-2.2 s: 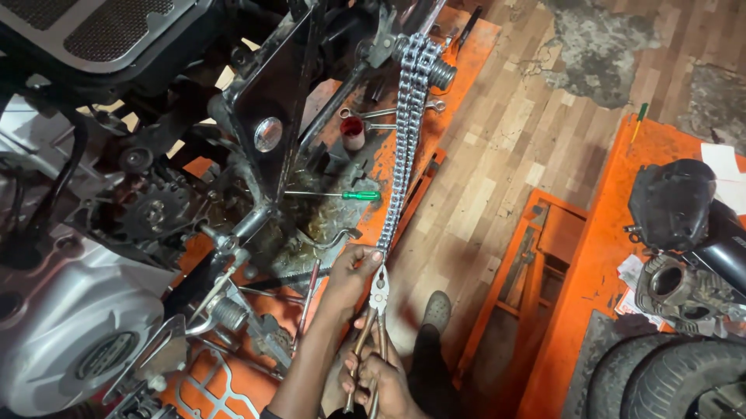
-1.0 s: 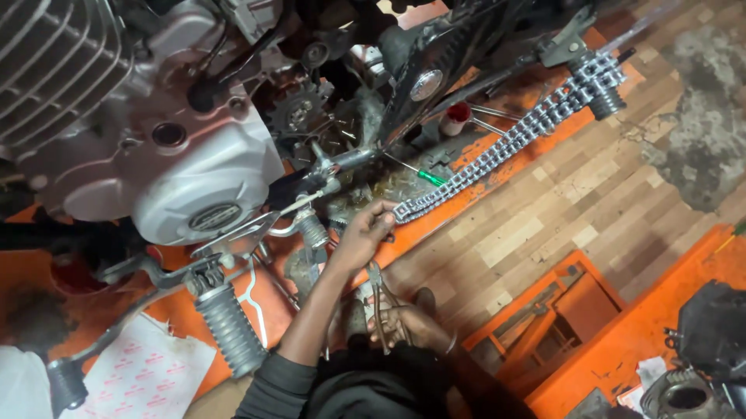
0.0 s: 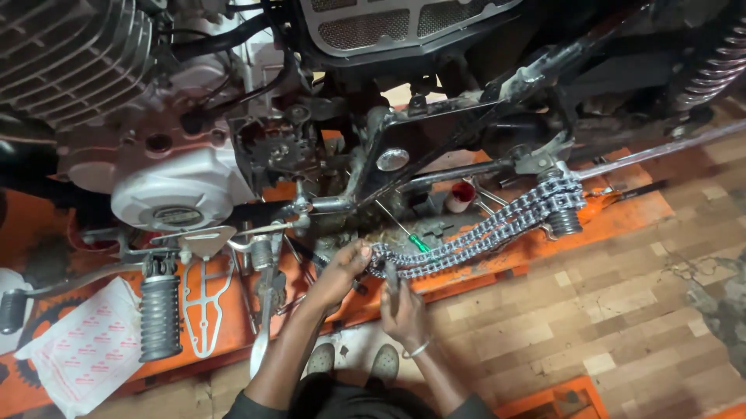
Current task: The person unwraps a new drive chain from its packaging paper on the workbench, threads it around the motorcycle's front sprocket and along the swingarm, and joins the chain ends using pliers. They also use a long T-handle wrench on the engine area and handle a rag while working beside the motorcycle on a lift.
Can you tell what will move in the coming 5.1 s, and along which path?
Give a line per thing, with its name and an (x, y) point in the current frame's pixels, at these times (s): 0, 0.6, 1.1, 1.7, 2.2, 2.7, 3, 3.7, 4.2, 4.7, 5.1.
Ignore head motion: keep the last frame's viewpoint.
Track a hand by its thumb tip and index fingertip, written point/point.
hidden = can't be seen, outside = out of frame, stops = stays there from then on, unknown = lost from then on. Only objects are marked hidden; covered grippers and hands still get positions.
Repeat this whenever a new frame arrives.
silver drive chain: (490, 235) (488, 231) (492, 227) (494, 226) (498, 224) (500, 226) stops
metal pliers: (393, 284) (404, 331) (462, 268) (469, 227) stops
left hand: (369, 249)/(379, 255) (373, 233)/(376, 244) (376, 235)/(380, 246) (380, 240)/(385, 250) (383, 242)/(388, 252) (385, 243)/(388, 251) (385, 243)/(387, 252) (388, 247)/(396, 253) (388, 262)/(391, 254) stops
right hand: (385, 293)/(386, 283) (411, 345)/(419, 337) (452, 271)/(472, 267) (384, 258)/(394, 247) (386, 259)/(400, 246) (373, 309)/(373, 304) (355, 298)/(355, 292) (402, 256)/(403, 233) (401, 248)/(399, 233) stops

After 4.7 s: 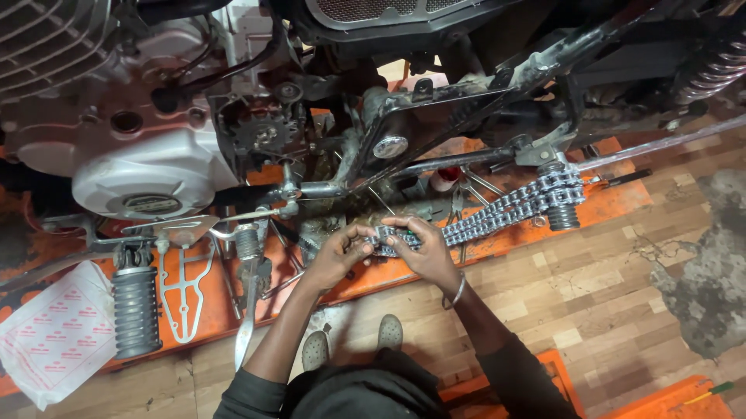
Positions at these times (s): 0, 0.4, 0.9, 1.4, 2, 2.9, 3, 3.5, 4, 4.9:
left hand: (373, 247)/(376, 239) (373, 250)/(379, 237) (374, 252)/(377, 239) (369, 250)/(373, 244) (370, 250)/(375, 244) (377, 255)/(384, 253) (379, 255)/(386, 253) (382, 249)/(389, 248) (385, 250)/(391, 249) (355, 261)/(355, 262)
right hand: (389, 238)/(388, 220) (388, 239)/(386, 221) (388, 243)/(384, 225) (389, 238)/(385, 224) (380, 256)/(382, 246) (384, 262)/(387, 262) (389, 262)/(391, 260) (397, 264)/(399, 261) (395, 265)/(399, 262) (385, 273)/(389, 267)

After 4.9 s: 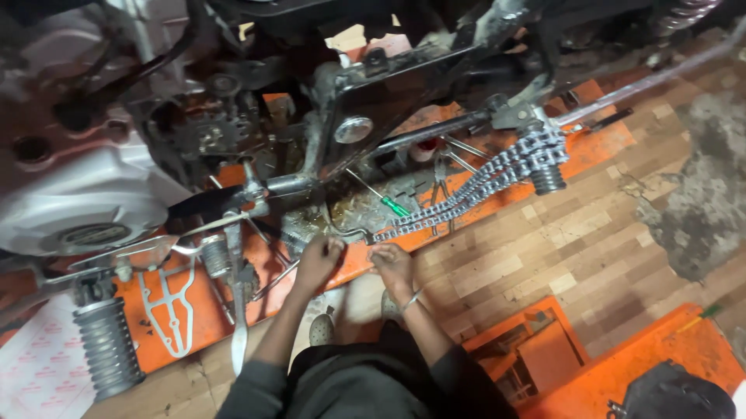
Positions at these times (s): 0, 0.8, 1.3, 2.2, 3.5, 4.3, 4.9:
silver drive chain: (476, 191) (476, 191) (476, 191) (476, 191) (499, 166) (731, 169) (490, 193)
left hand: (339, 247)/(339, 248) (310, 270)/(310, 264) (316, 274)/(312, 264) (326, 270)/(321, 262) (385, 228)/(375, 216) (371, 104)/(362, 48) (343, 244)/(349, 224)
right hand: (371, 253)/(374, 246) (336, 263)/(336, 259) (344, 269)/(343, 264) (386, 249)/(387, 240) (448, 246)/(443, 232) (438, 244)/(438, 225) (352, 242)/(356, 218)

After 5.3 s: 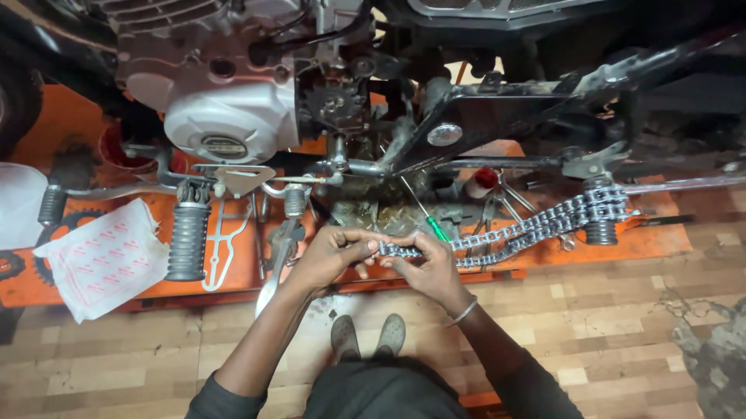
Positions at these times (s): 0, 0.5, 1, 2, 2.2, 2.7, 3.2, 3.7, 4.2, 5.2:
left hand: (375, 246)/(387, 242) (372, 264)/(374, 262) (375, 268)/(380, 264) (355, 243)/(363, 237) (343, 264)/(346, 262) (331, 267)/(329, 263) (365, 271)/(365, 265) (381, 268)/(386, 264) (376, 270)/(384, 271) (339, 266)/(338, 265)
right hand: (386, 260)/(394, 244) (384, 284)/(387, 260) (389, 286)/(391, 262) (390, 281)/(394, 261) (391, 277)/(394, 258) (397, 276)/(398, 258) (395, 274)/(398, 255) (392, 266)/(392, 252) (389, 269)/(390, 252) (393, 273)/(397, 259)

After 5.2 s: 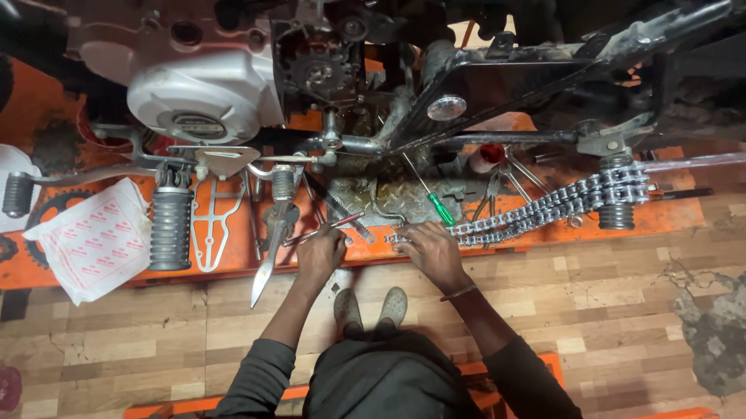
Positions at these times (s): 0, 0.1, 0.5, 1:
left hand: (341, 239)/(340, 237) (341, 236)/(339, 236) (337, 231)/(338, 221) (386, 232)/(392, 225)
right hand: (396, 247)/(400, 233) (396, 246)/(401, 233) (399, 246)/(404, 235) (428, 238)/(433, 214)

